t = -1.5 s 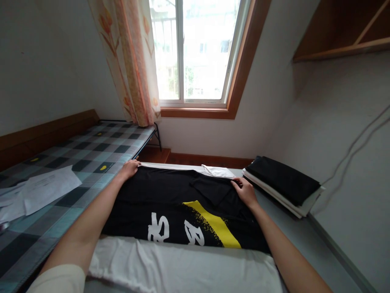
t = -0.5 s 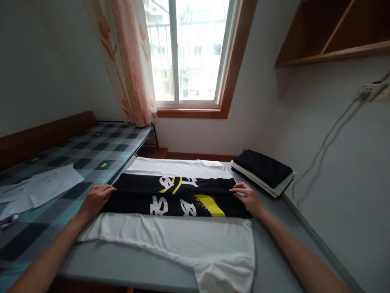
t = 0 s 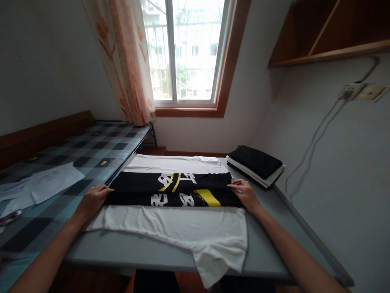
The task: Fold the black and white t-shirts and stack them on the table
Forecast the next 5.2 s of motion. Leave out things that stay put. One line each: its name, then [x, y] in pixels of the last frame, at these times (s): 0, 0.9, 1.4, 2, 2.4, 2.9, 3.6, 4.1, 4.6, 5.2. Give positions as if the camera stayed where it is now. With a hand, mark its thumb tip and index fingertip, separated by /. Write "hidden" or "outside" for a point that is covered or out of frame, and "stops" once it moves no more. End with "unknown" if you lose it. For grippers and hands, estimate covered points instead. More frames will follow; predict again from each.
black t-shirt with yellow and white print: [172, 190] [179, 189] [177, 189] [175, 189] [175, 189] [175, 190] [188, 189] [192, 190] stops
left hand: [109, 194]/[114, 193] [176, 184]/[174, 174] [160, 181]/[156, 172] [128, 177]/[130, 172] [125, 174]/[123, 173] [127, 177]/[124, 174] [172, 184]/[171, 173] [184, 180]/[180, 170] [188, 186]/[188, 176] [180, 182]/[182, 172]
right hand: [231, 188]/[226, 187] [203, 180]/[208, 173] [203, 178]/[208, 171] [212, 182]/[215, 175] [213, 182]/[215, 176] [213, 183]/[215, 176] [213, 183]/[215, 176] [213, 183]/[215, 176] [214, 182]/[216, 175] [217, 182]/[217, 177]

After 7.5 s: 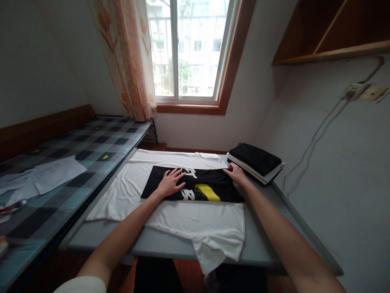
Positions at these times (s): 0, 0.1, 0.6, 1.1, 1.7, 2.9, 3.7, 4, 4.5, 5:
black t-shirt with yellow and white print: [192, 185] [192, 185] [191, 185] [182, 183] [181, 184] [178, 181] [175, 185] stops
left hand: [185, 184]/[186, 174] [185, 184]/[186, 174] [185, 184]/[186, 174] [183, 182]/[185, 174] [180, 182]/[183, 176] [182, 192]/[186, 190] [168, 175]/[168, 168] [156, 169]/[152, 169] [154, 170]/[152, 171] [157, 170]/[149, 170]
right hand: [223, 170]/[226, 170] [223, 170]/[227, 170] [222, 183]/[224, 178] [192, 174]/[191, 173] [190, 169]/[191, 168] [207, 194]/[199, 187] [177, 183]/[180, 172] stops

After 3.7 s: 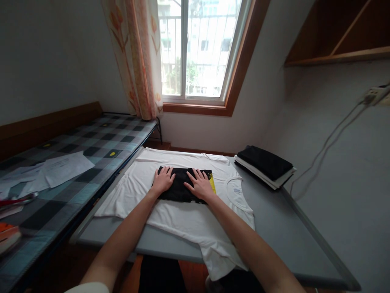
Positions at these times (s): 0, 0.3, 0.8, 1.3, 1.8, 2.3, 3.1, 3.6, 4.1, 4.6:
black t-shirt with yellow and white print: [182, 185] [179, 184] [180, 185] [180, 185] [182, 185] [182, 184] [188, 184] [205, 184] [183, 183] [187, 182]
left hand: [175, 175]/[174, 168] [163, 168]/[159, 168] [161, 169]/[159, 170] [164, 169]/[156, 169] [177, 173]/[176, 168] [190, 187]/[188, 183] [185, 179]/[187, 170] [189, 188]/[191, 178] [177, 169]/[179, 168] [184, 174]/[181, 166]
right hand: [185, 183]/[187, 172] [186, 182]/[188, 173] [187, 182]/[188, 174] [187, 182]/[189, 172] [188, 170]/[190, 169] [188, 165]/[187, 164] [208, 176]/[210, 174] [226, 177]/[230, 176] [186, 184]/[183, 175] [190, 200]/[187, 184]

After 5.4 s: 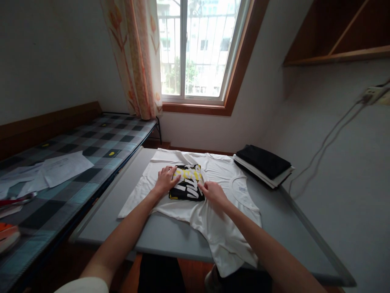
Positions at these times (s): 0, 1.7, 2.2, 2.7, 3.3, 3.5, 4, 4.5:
black t-shirt with yellow and white print: [186, 183] [225, 182] [258, 132] [262, 145] [267, 157] stops
white t-shirt: [197, 207] [197, 207] [197, 207] [197, 207] [197, 207] [197, 207] [194, 189] [190, 170]
left hand: [180, 176]/[178, 168] [176, 174]/[176, 173] [176, 175]/[176, 174] [176, 176]/[176, 174] [176, 177]/[176, 174] [176, 176]/[176, 171] [163, 173]/[158, 166] [164, 162]/[160, 156]
right hand: [197, 183]/[203, 191] [232, 180]/[235, 170] [267, 135]/[274, 127] unknown

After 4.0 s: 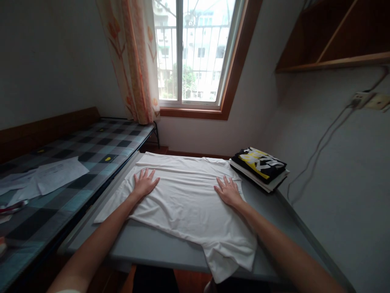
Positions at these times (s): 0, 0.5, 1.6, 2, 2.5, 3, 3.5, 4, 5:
white t-shirt: [185, 195] [182, 177] [181, 163] [182, 161] [183, 163] [178, 163] stops
left hand: [158, 178]/[154, 171] [160, 167]/[156, 161] [158, 162]/[155, 156] [157, 160]/[156, 158] [152, 176]/[147, 172] [148, 177]/[145, 170] [143, 178]/[139, 172] [146, 176]/[142, 171] [140, 177]/[137, 172]
right hand: [214, 186]/[217, 178] [210, 172]/[212, 165] [210, 162]/[214, 158] [215, 163]/[215, 166] [214, 182]/[216, 180] [218, 188]/[217, 181] [222, 187]/[221, 185] [211, 190]/[210, 189] [217, 188]/[216, 182]

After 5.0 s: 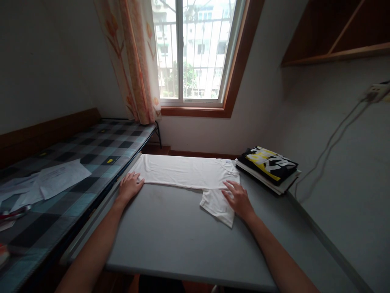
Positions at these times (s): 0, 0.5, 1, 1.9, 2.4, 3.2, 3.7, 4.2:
left hand: [143, 179]/[140, 174] [148, 179]/[147, 173] [144, 177]/[142, 175] [141, 177]/[139, 176] [162, 181]/[163, 178] [208, 210]/[213, 208] [206, 181]/[203, 172] [202, 183]/[202, 182]
right hand: [224, 190]/[222, 184] [228, 187]/[229, 179] [230, 186]/[229, 182] [229, 187]/[229, 192] [232, 185]/[229, 187] [236, 184]/[228, 189] [236, 182]/[233, 178] [233, 186]/[229, 184]

